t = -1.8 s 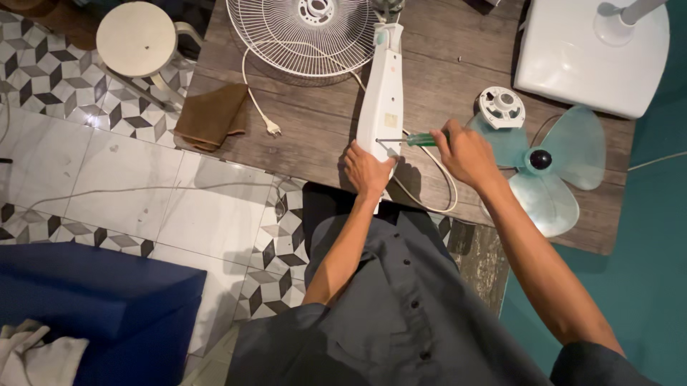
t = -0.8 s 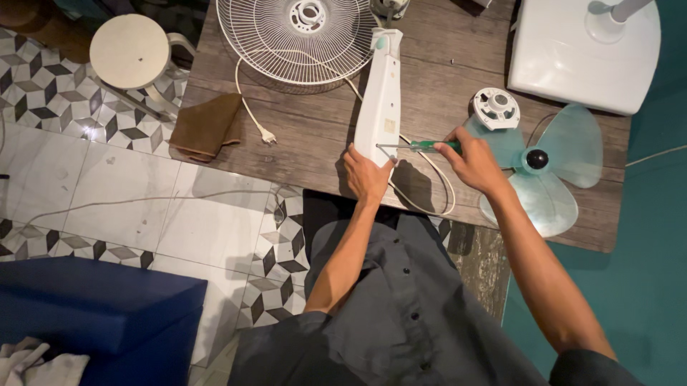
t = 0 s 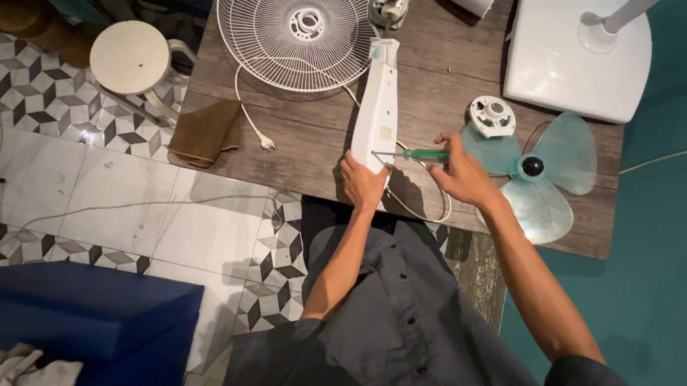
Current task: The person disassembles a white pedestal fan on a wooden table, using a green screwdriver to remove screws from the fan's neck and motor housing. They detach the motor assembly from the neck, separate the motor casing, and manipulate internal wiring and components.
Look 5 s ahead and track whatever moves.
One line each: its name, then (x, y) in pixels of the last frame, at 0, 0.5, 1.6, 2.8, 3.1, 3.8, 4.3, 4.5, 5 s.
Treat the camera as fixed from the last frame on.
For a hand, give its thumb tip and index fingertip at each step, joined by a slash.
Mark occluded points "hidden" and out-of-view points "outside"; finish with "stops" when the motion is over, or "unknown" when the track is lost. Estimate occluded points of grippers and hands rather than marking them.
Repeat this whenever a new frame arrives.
right hand: (431, 166)/(440, 140) (429, 166)/(439, 144) (428, 163)/(437, 145) (425, 159)/(443, 160) (427, 169)/(428, 147) (427, 158)/(439, 162) (429, 157)/(440, 160) (425, 161)/(435, 142) (423, 155)/(438, 143)

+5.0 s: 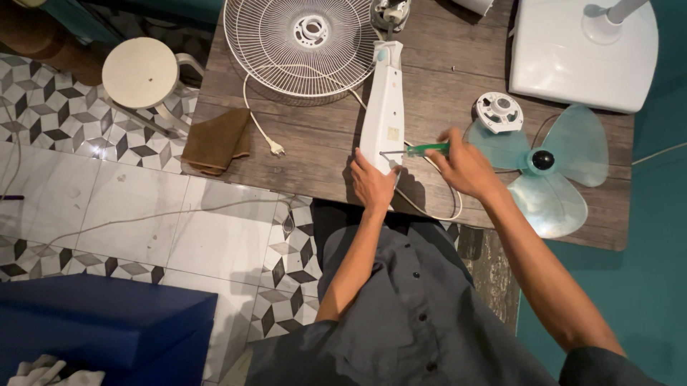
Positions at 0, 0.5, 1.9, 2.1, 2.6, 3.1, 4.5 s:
right hand: (429, 152)/(444, 139) (430, 152)/(444, 137) (426, 166)/(426, 147) (426, 162)/(431, 149) (427, 165)/(432, 141) (429, 166)/(436, 154) (422, 169)/(429, 163)

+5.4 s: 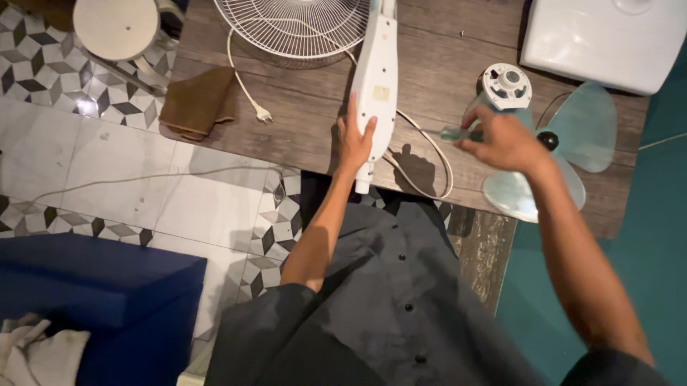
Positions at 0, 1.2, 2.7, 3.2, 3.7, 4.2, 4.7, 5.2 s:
green-handled screwdriver: (453, 134) (438, 133) (427, 112) (426, 115) (426, 115) (426, 113) (421, 113) (422, 121)
white fan neck with motor: (378, 73) (388, 59) stops
left hand: (374, 121)/(352, 95) (398, 101)/(369, 88) (401, 126)/(424, 115) (405, 133)/(417, 126) (419, 135)/(417, 95) (419, 140)/(419, 126) (421, 135)/(416, 97) (417, 140)/(414, 133)
right hand: (456, 145)/(466, 126) (439, 142)/(449, 128) (418, 118)/(438, 108) (424, 121)/(433, 107) (414, 118)/(426, 96) (414, 121)/(433, 110) (408, 119)/(433, 109) (412, 128)/(426, 111)

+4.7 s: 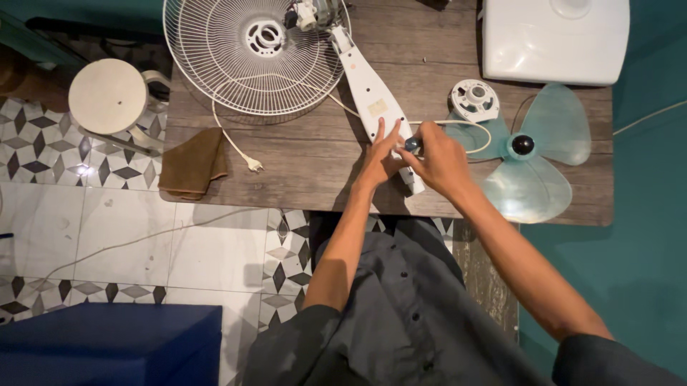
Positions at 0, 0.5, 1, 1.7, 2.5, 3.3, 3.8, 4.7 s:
green-handled screwdriver: (411, 145) (413, 152) (418, 152) (411, 158) (406, 161) (405, 155) (408, 153) (413, 142)
left hand: (414, 160)/(402, 125) (411, 165)/(406, 158) (414, 165)/(414, 148) (409, 162)/(416, 148) (412, 168)/(417, 155) (413, 166)/(411, 136) (414, 165)/(415, 141) (404, 158)/(414, 135)
right hand: (400, 152)/(422, 139) (405, 160)/(415, 142) (405, 165)/(415, 138) (414, 171)/(403, 143) (407, 168)/(416, 153) (405, 171)/(408, 142) (405, 162)/(413, 148) (420, 148)/(416, 139)

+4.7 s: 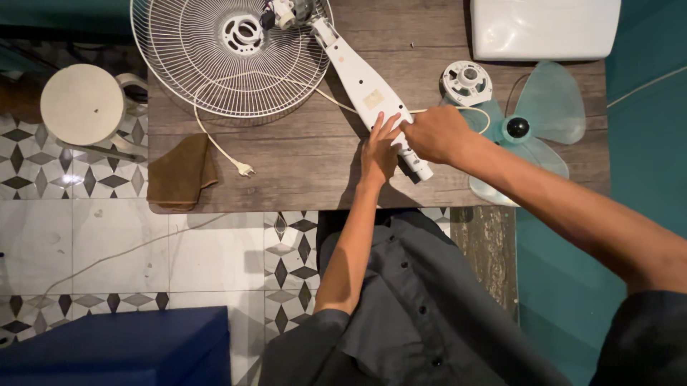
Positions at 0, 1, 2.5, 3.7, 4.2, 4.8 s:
green-handled screwdriver: (406, 131) (447, 140) (430, 144) (434, 140) (435, 134) (434, 140)
left hand: (398, 146)/(406, 122) (409, 143)/(413, 122) (412, 146)/(415, 125) (411, 145)/(416, 125) (409, 145)/(415, 124) (400, 150)/(420, 124)
right hand: (413, 136)/(409, 127) (453, 150)/(465, 138) (437, 155)/(434, 134) (439, 137)/(459, 142) (449, 139)/(446, 129) (432, 142)/(452, 141)

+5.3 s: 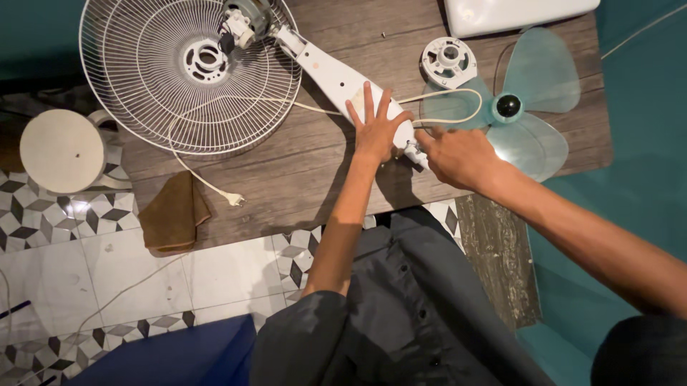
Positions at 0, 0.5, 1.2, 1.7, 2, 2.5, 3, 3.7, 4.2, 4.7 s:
green-handled screwdriver: (423, 147) (416, 145) (427, 137) (431, 140) (427, 144) (430, 143) (431, 140) (426, 139) (442, 141) (433, 142)
left hand: (386, 148)/(410, 118) (390, 132)/(412, 117) (383, 137)/(413, 118) (390, 147)/(413, 121) (387, 149)/(412, 123) (396, 155)/(413, 125) (389, 151)/(412, 123) (396, 144)/(414, 121) (402, 160)/(411, 124) (392, 149)/(411, 126)
right hand: (432, 156)/(427, 138) (414, 144)/(430, 129) (432, 145)/(442, 132) (433, 136)/(454, 139) (447, 152)/(434, 132) (434, 140)/(453, 136) (435, 148)/(445, 136) (443, 139)/(439, 130) (439, 142)/(460, 144) (452, 146)/(441, 137)

